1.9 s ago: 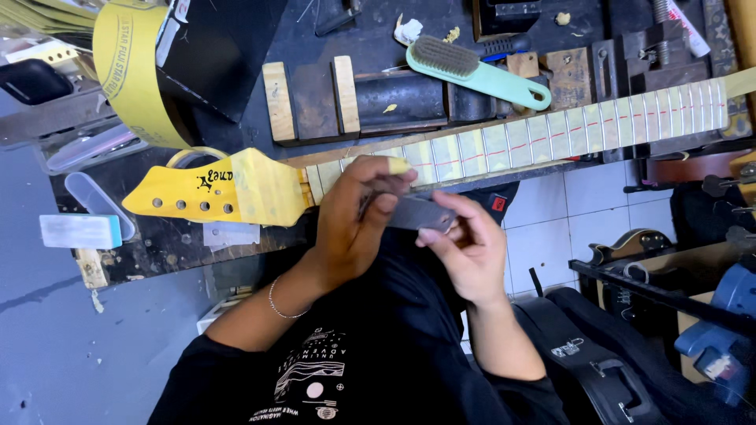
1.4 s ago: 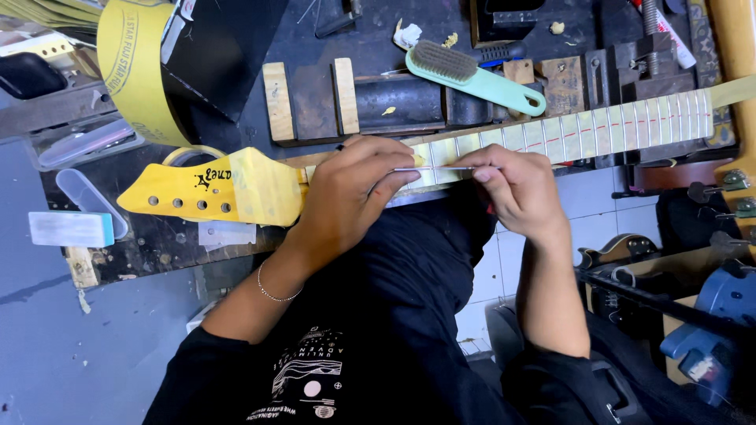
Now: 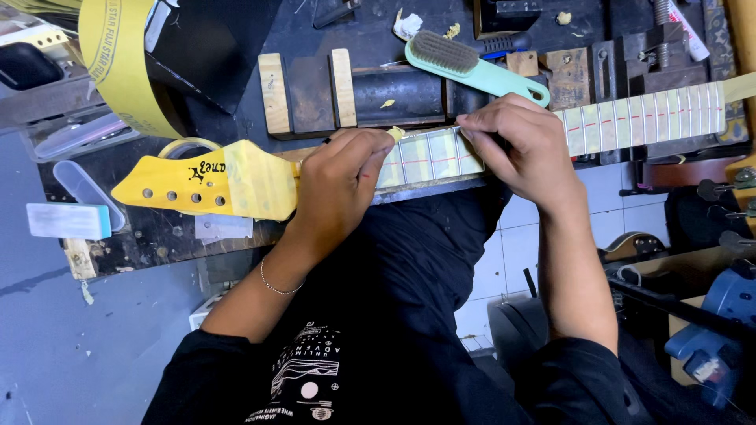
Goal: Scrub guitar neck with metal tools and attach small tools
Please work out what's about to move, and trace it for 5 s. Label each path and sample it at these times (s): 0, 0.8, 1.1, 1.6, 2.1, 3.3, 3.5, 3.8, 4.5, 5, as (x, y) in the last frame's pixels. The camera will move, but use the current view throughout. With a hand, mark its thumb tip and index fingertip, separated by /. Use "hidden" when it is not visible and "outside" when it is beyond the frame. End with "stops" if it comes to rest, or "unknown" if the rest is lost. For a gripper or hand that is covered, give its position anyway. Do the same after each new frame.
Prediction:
flat metal fret rocker plate: (425, 131) (427, 131) (427, 129) (427, 131) (412, 126) (395, 144) (399, 162) (401, 162) (401, 164) (401, 179)
left hand: (383, 147)/(395, 143) (380, 148)/(392, 145) (385, 144)/(394, 139) (381, 145)/(392, 144) (367, 141)/(374, 141) (349, 158)/(358, 159) (357, 175)/(364, 177) (358, 179)/(364, 178) (359, 180)/(364, 181) (363, 192)/(366, 194)
right hand: (464, 126)/(459, 127) (465, 126)/(460, 127) (470, 124)/(465, 122) (466, 126)/(464, 126) (456, 122)/(448, 118) (435, 139)/(427, 143) (438, 155)/(430, 158) (440, 158)/(430, 162) (441, 156)/(431, 161) (439, 168)/(429, 173)

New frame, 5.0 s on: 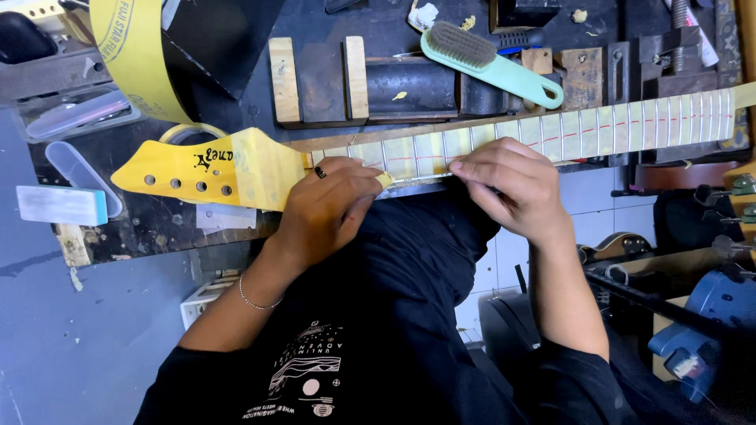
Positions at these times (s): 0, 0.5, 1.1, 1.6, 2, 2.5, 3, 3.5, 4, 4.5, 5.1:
flat metal fret rocker plate: (419, 177) (419, 177) (420, 180) (452, 128) (452, 128) (451, 127) (452, 134) (452, 141) (452, 145) (454, 155) (454, 156)
left hand: (379, 189)/(382, 191) (378, 188)/(382, 187) (380, 191)/(382, 193) (407, 143)/(414, 141) (409, 144)/(416, 141) (407, 145)/(414, 142) (405, 150)/(415, 149) (405, 157)/(412, 156) (405, 162)/(413, 160) (410, 168)/(418, 166) (408, 168)/(416, 167)
right hand: (458, 167)/(448, 171) (457, 167)/(449, 171) (455, 171)/(449, 175) (498, 120)/(488, 121) (494, 121)/(488, 124) (494, 123)/(487, 126) (492, 130)/(487, 135) (490, 133)/(487, 140) (489, 140)/(488, 147) (490, 148)/(487, 153) (489, 152)/(488, 154)

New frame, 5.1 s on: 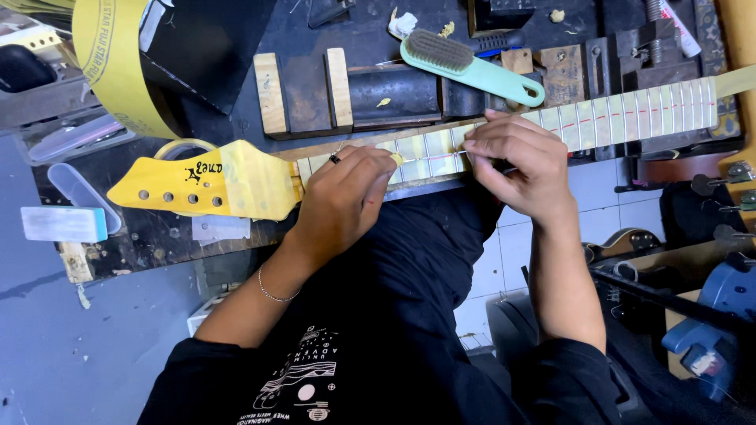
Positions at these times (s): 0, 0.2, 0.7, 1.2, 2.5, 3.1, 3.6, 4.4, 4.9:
flat metal fret rocker plate: (431, 156) (431, 163) (432, 162) (434, 170) (436, 177) (362, 189) (343, 193) hidden hidden
metal fret file with red handle: hidden hidden hidden hidden hidden hidden (533, 208) (449, 238) (439, 190)
left hand: (387, 170)/(395, 168) (390, 179)/(396, 176) (391, 181)/(396, 178) (392, 186)/(395, 187) (396, 194)/(397, 191) (353, 162)/(345, 149) (378, 205)/(374, 184) (396, 190)/(419, 171) (391, 193)/(420, 172)

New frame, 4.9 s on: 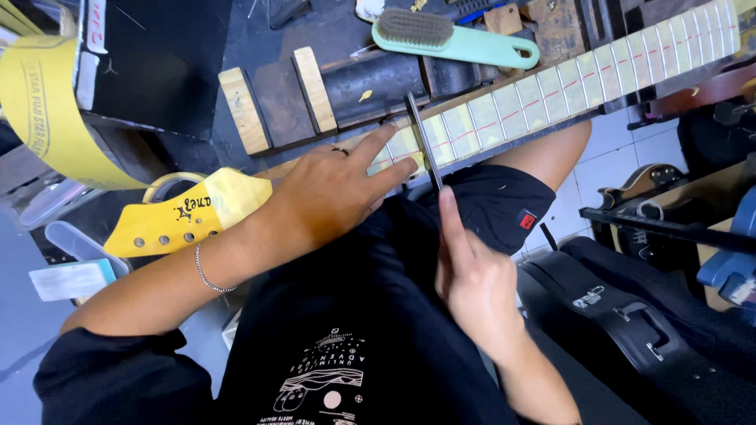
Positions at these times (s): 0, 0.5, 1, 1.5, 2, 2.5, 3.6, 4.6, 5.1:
metal fret file with red handle: (436, 177) (439, 184) (436, 182) (433, 172) (428, 160) (429, 160) (452, 228) (458, 240) (457, 242)
right hand: (451, 251)/(449, 205) (456, 260)/(451, 216) (455, 259)/(448, 214) (450, 245)/(446, 199) (447, 234)/(443, 185) (448, 234)/(445, 185) (463, 281)/(461, 242) (468, 290)/(464, 253) (471, 293)/(464, 256)

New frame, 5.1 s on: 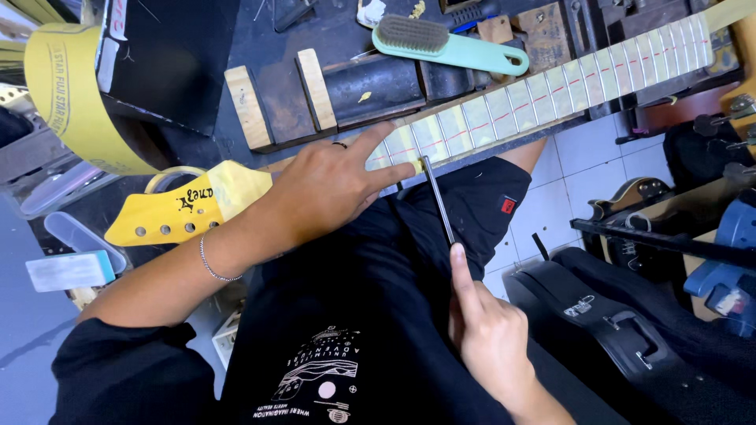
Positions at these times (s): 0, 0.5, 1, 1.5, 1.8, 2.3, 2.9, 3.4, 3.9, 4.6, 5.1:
metal fret file with red handle: (451, 236) (450, 232) (445, 218) (445, 220) (437, 188) (431, 171) (441, 201) (444, 210) (444, 215) (512, 255) (518, 144)
left hand: (385, 182)/(410, 168) (379, 184)/(405, 164) (379, 184)/(404, 157) (379, 186)/(405, 155) (384, 187)/(410, 155) (382, 190)/(406, 153) (380, 189)/(405, 154) (380, 191)/(404, 154) (379, 191)/(400, 153) (380, 191)/(399, 148) (351, 151)/(373, 109)
right hand: (465, 287)/(458, 248) (463, 280)/(457, 241) (456, 271)/(451, 227) (458, 270)/(453, 228) (452, 253)/(444, 202) (447, 232)/(445, 183) (452, 259)/(450, 214) (453, 268)/(453, 223) (452, 271)/(451, 228) (533, 283)/(528, 249) (530, 140)/(512, 137)

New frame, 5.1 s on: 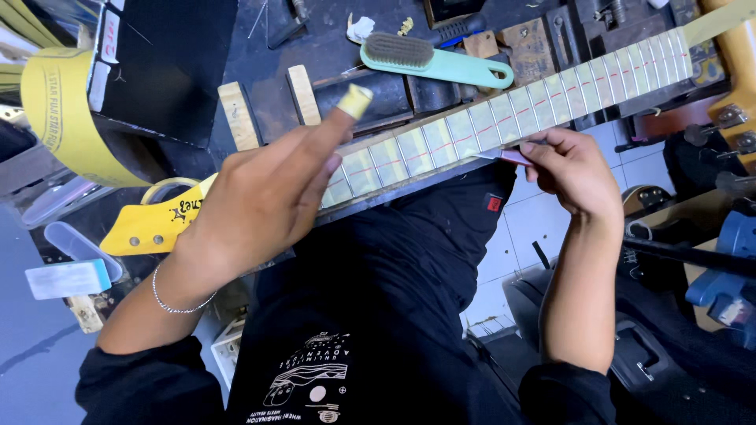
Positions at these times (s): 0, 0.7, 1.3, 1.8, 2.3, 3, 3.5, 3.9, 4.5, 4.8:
flat metal fret rocker plate: hidden (268, 237) (323, 234) (397, 187) (397, 128) (392, 132) stops
metal fret file with red handle: (506, 155) (534, 137) (498, 152) (498, 152) hidden hidden hidden hidden hidden hidden
left hand: (334, 164)/(353, 125) (224, 176)/(219, 138) (246, 188)/(252, 160) (396, 201)/(382, 163) (359, 150)/(368, 134) (353, 157)/(362, 156) stops
right hand: (517, 151)/(501, 148) (532, 147)/(545, 134) (537, 191)/(548, 171) (440, 184)/(431, 175) (434, 116)/(422, 113) (432, 122)/(428, 128) stops

